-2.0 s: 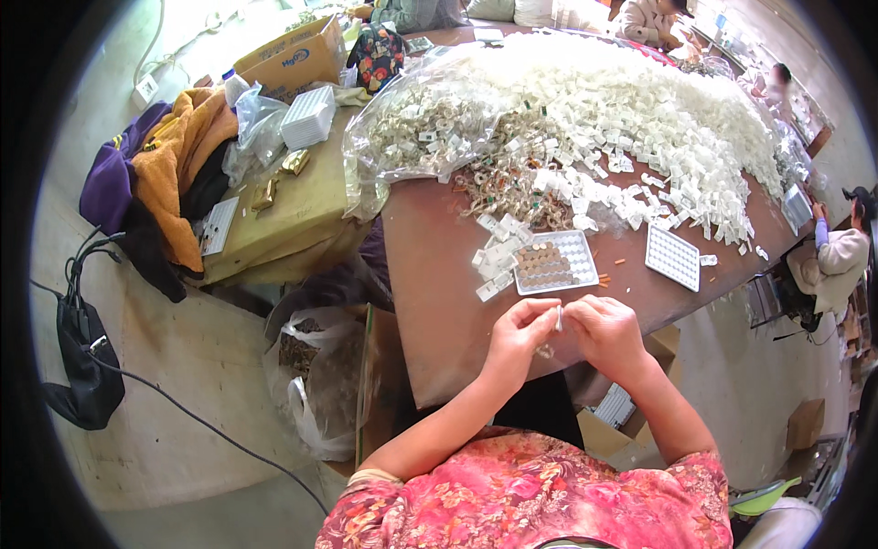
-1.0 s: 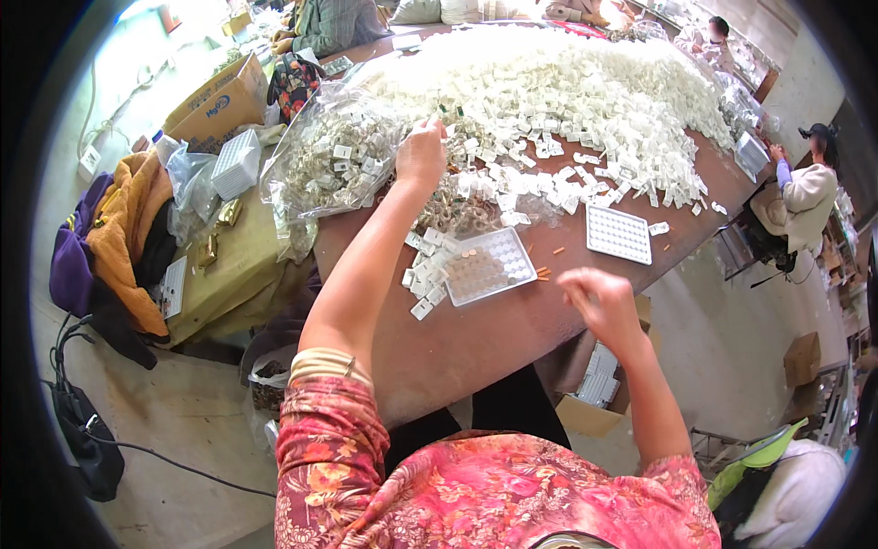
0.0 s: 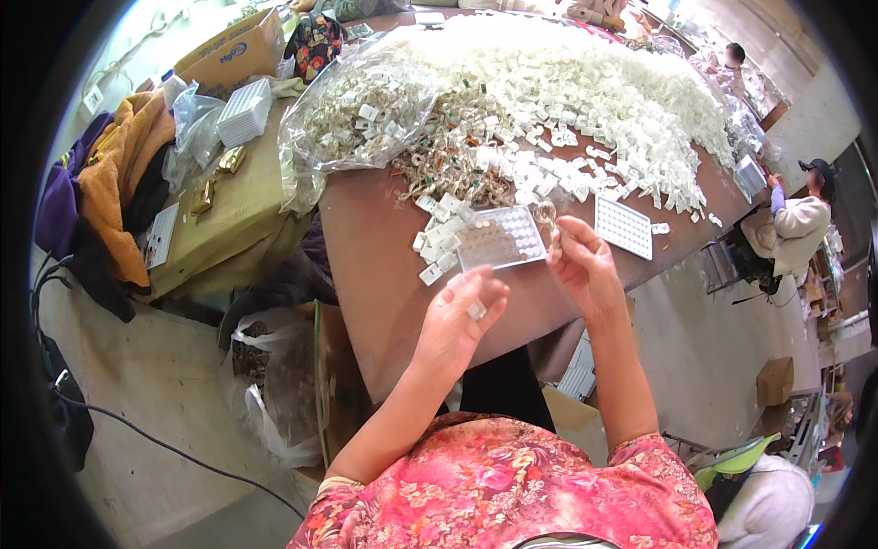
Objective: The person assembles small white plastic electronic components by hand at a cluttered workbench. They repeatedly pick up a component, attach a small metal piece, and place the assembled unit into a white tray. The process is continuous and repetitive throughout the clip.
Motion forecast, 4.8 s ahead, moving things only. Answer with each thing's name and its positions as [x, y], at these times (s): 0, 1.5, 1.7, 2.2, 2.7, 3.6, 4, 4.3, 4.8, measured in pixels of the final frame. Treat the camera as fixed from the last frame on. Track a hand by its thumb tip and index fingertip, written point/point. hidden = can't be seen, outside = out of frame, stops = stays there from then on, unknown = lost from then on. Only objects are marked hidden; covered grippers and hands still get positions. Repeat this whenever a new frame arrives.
white hinged plastic battery case: [476, 310] [458, 304] [464, 308] [482, 309] [498, 325] [476, 318] [467, 319] [466, 319] [474, 320]
coiled LED wire with circuit board: [549, 224] [534, 353] [527, 352] [537, 364] [534, 388] [508, 392] [523, 366] [524, 371] [508, 384]
left hand: [472, 282]/[483, 273] [468, 314]/[475, 290] [476, 320]/[478, 301] [489, 329]/[475, 316] [500, 348]/[489, 335] [488, 338]/[474, 335] stops
right hand: [566, 237]/[556, 220] [514, 306]/[509, 302] [510, 310]/[503, 308] [508, 323]/[502, 321] [514, 345]/[510, 345] [504, 358]/[505, 348] [501, 358]/[505, 345] [505, 351]/[503, 345] [504, 351]/[504, 346]

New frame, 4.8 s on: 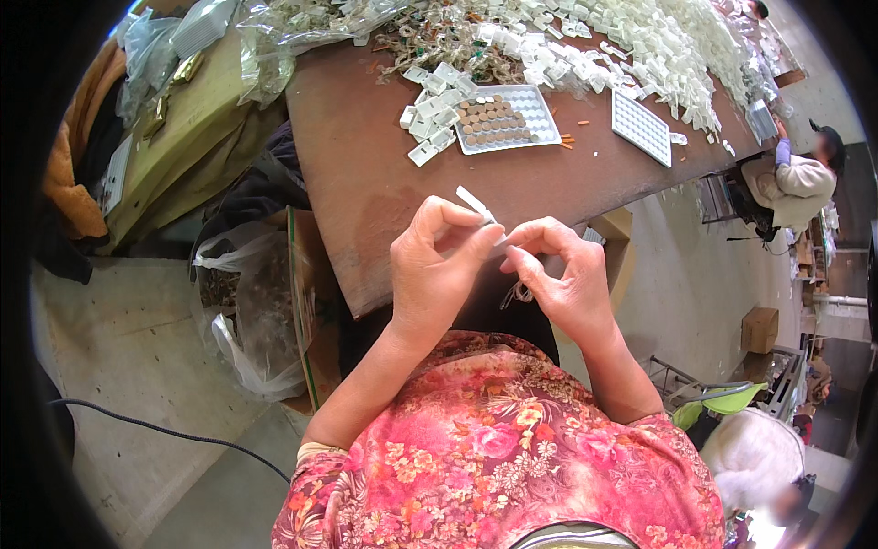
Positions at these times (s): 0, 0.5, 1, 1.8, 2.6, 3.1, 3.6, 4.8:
white hinged plastic battery case: [479, 209] [464, 205] [479, 209] [492, 209] [476, 159] [480, 156] [483, 155] [495, 159]
coiled LED wire with circuit board: [520, 291] [530, 273] [537, 296] [534, 300] [493, 238] [499, 226] stops
left hand: [494, 229]/[473, 229] [489, 221]/[465, 227] [494, 227]/[473, 227] [491, 225]/[478, 220] [462, 164]/[463, 163] [464, 168]/[468, 159] [466, 169]/[470, 159] [481, 171]/[484, 162]
right hand: [515, 248]/[515, 243] [505, 256]/[515, 235] [513, 250]/[504, 254] [518, 246]/[521, 248] [548, 136]/[550, 126] [532, 109]/[528, 104] [504, 100]/[500, 96] [512, 165]/[503, 149]

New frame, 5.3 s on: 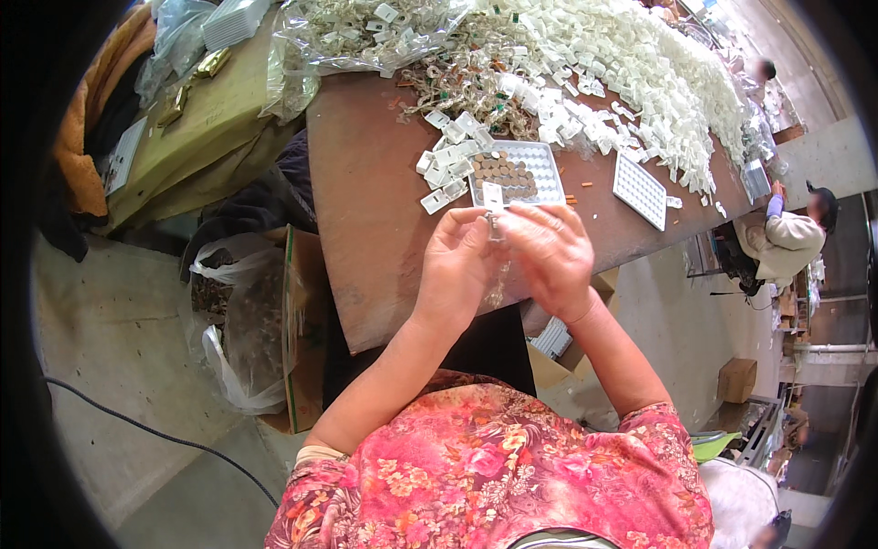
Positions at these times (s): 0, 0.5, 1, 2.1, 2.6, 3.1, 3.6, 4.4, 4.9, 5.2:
white hinged plastic battery case: [494, 209] [494, 209] [500, 213] [516, 213] hidden hidden hidden [491, 220] [496, 221] [497, 225]
coiled LED wire with circuit board: [495, 288] [497, 288] [500, 282] [500, 299] hidden hidden hidden [493, 271] stops
left hand: [477, 220]/[482, 212] [476, 220]/[482, 211] [485, 224]/[487, 218] [491, 227]/[499, 215] [496, 259]/[502, 216] [468, 200]/[495, 197] [462, 193]/[493, 195] [475, 221]/[481, 206] stops
right hand: [522, 230]/[517, 211] [526, 163]/[525, 155] [508, 222]/[512, 214] [511, 234]/[508, 193] [508, 237]/[513, 218] [478, 224]/[498, 213] [480, 224]/[500, 214] [567, 159]/[565, 153] [574, 161]/[570, 152] [589, 171]/[585, 166]

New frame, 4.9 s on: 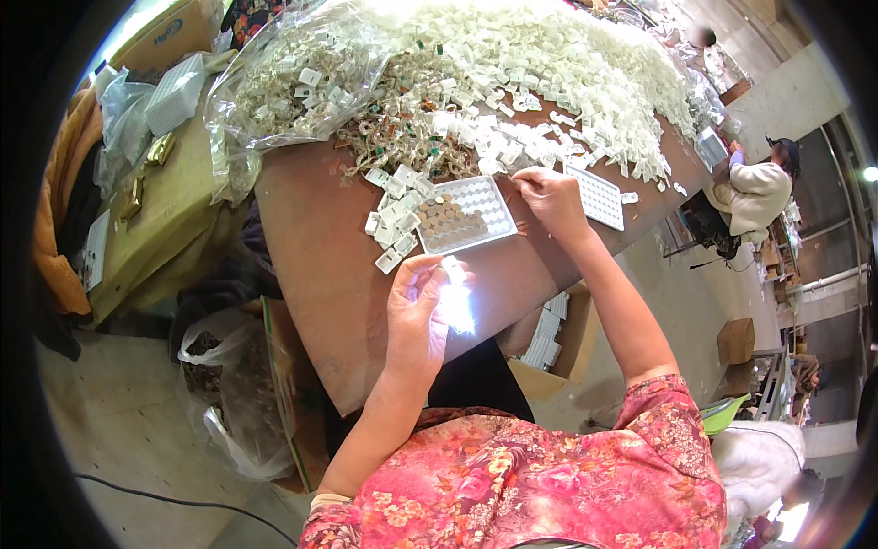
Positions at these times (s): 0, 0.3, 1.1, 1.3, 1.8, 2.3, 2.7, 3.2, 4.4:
white hinged plastic battery case: [450, 268] [452, 270] [437, 263] [442, 264] [462, 273] stops
left hand: [437, 275]/[436, 256] [432, 273]/[434, 256] [418, 264]/[425, 251] [421, 265]/[429, 252] [441, 267]/[455, 252] [443, 269]/[461, 256] [446, 269]/[462, 258] [450, 268]/[465, 256] [454, 270]/[463, 261]
right hand: [520, 183]/[515, 175] [536, 191]/[531, 186] [471, 277]/[471, 266] [471, 276]/[471, 271] [483, 263]/[485, 256] [478, 271]/[483, 263] stops

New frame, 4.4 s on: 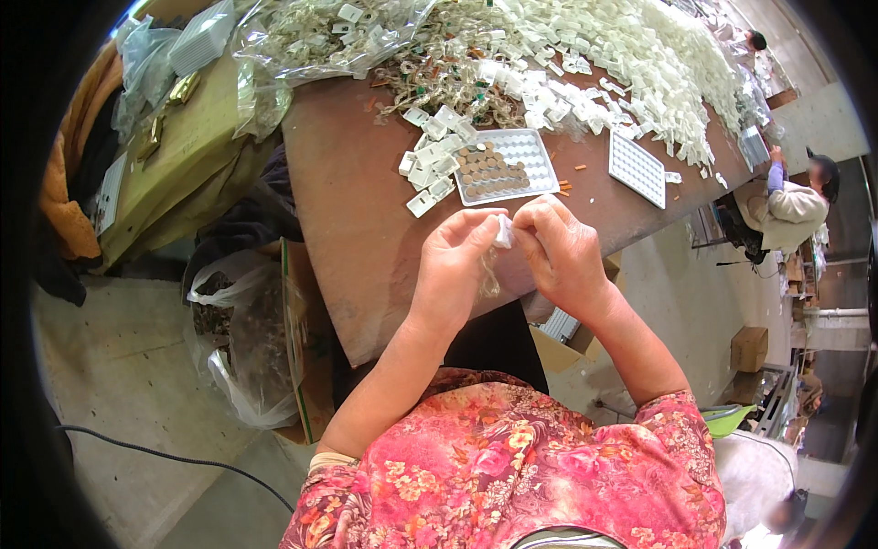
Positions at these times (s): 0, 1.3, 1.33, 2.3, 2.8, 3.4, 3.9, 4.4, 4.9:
white hinged plastic battery case: hidden hidden hidden [555, 91] [377, 281] [341, 321] [411, 316] [431, 301] [467, 306]
coiled LED wire with circuit board: hidden hidden hidden [453, 249] [453, 244] [465, 308] [504, 334] [498, 358] [522, 371]
left hand: [490, 221]/[501, 213] [470, 50]/[463, 33] [468, 55]/[457, 37] [448, 240]/[437, 234] [408, 270]/[426, 257] [364, 314]/[372, 299] [445, 311]/[461, 287] [461, 296]/[477, 279] [502, 309]/[514, 296]
right hand: [521, 228]/[524, 224] [579, 263]/[579, 260] [581, 267]/[582, 263] [551, 98]/[558, 82] [441, 293]/[433, 276] [479, 332]/[474, 322] [503, 340]/[518, 337] [506, 367]/[511, 356] [519, 330]/[531, 305]

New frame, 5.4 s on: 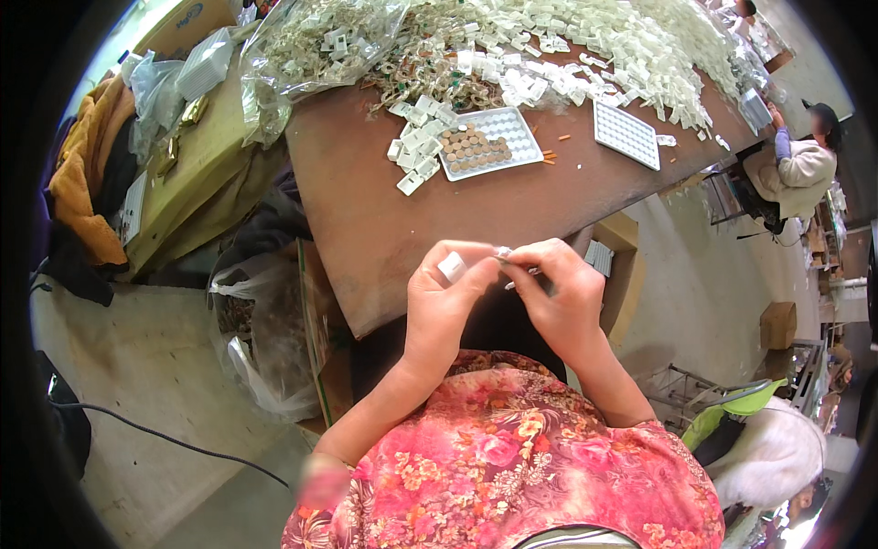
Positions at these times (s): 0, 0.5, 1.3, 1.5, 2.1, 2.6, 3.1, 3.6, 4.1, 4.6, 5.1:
white hinged plastic battery case: [453, 266] [471, 250] [489, 255] [510, 277] [477, 244] [484, 246] [479, 213] [461, 177] [458, 179] [463, 176] [474, 177]
coiled LED wire with circuit board: [528, 277] [526, 303] [519, 323] [515, 336] [508, 312] [514, 310] [498, 277] [482, 240] [487, 230] [493, 230] [496, 230]
left hand: [487, 263]/[485, 244] [483, 267]/[482, 244] [498, 286]/[482, 272] [510, 309]/[496, 284] [486, 264]/[473, 261] [487, 265]/[473, 260] [470, 223]/[473, 225] [447, 182]/[450, 183] [447, 186]/[453, 184] [449, 186]/[455, 181] [462, 188]/[465, 181]
right hand: [511, 265]/[515, 250] [517, 257]/[505, 259] [509, 285]/[506, 280] [513, 301]/[515, 287] [499, 286]/[502, 283] [507, 283]/[510, 282] [512, 254]/[522, 241] [503, 137]/[501, 131] [495, 129]/[493, 126] [497, 141]/[493, 135] [502, 182]/[503, 171]

